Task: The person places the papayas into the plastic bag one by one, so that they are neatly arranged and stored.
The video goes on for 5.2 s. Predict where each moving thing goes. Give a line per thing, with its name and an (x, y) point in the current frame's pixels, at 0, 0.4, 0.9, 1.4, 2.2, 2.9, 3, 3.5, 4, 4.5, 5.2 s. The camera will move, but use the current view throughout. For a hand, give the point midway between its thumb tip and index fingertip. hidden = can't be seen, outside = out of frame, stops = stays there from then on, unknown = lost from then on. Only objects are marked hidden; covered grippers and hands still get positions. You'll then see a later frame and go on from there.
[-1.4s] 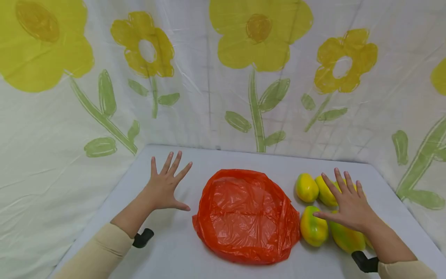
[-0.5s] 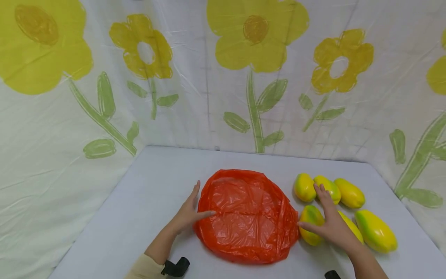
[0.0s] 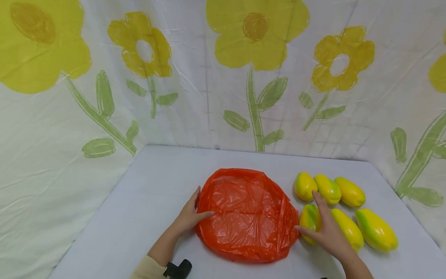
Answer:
yellow-green papaya: (311, 223) (311, 223) (312, 223) (310, 223) (310, 222) (299, 205) (292, 200) (253, 189) (229, 185) (221, 188) (219, 189)
right hand: (302, 207) (304, 205) (304, 210) (302, 213) (302, 214) (292, 195) (285, 191) (247, 182) (222, 179) (215, 181) (213, 183)

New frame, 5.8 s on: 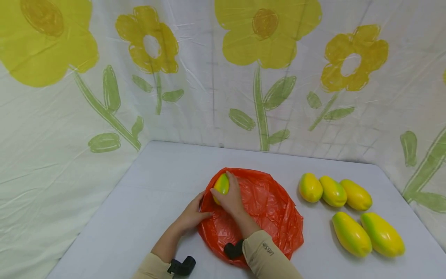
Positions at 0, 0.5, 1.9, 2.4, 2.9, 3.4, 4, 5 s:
yellow-green papaya: (310, 188) (310, 188) (310, 188) (310, 188) (307, 185) (302, 184) stops
right hand: (216, 181) (221, 180) (294, 168) (304, 174) (304, 179) (300, 179) stops

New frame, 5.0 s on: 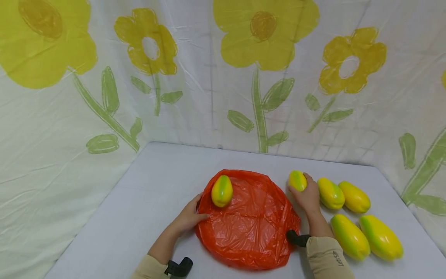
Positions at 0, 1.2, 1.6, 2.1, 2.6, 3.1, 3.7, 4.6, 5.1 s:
yellow-green papaya: (298, 184) (257, 176) (248, 179) (242, 183) (240, 186) (241, 187) stops
right hand: (296, 180) (254, 173) (244, 176) (238, 179) (238, 181) (239, 180) (246, 178) (293, 186) (331, 199)

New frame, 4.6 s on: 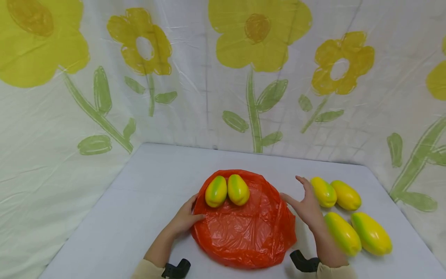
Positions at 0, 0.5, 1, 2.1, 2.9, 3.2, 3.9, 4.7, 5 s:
yellow-green papaya: (343, 233) (343, 233) (343, 233) (334, 229) (334, 228) (332, 227) (319, 211) (281, 187) (271, 183)
right hand: (287, 185) (324, 197) (341, 211) (330, 221) (328, 221) (329, 220) (316, 205) (278, 182) (268, 178)

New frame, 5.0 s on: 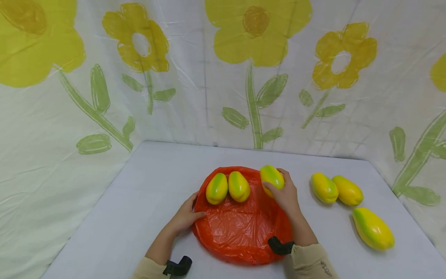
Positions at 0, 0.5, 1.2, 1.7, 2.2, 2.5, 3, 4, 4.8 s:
yellow-green papaya: (272, 180) (261, 180) (259, 182) (257, 184) (257, 186) stops
right hand: (269, 175) (258, 175) (256, 177) (255, 179) (255, 180) (254, 180) (256, 178) (270, 172) (313, 166)

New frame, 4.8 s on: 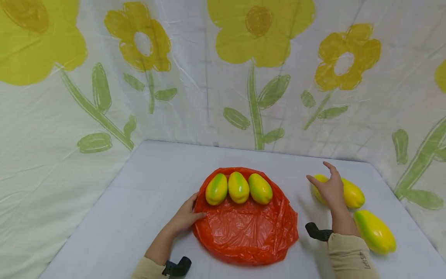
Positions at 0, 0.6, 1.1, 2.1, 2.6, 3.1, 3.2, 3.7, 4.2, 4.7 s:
yellow-green papaya: (324, 189) (324, 189) (324, 189) (316, 190) (318, 190) (318, 190) (318, 190) (313, 186) (296, 187) (272, 194)
right hand: (315, 168) (321, 174) (321, 179) (314, 184) (316, 185) (317, 185) (318, 185) (314, 179) (298, 179) (270, 186)

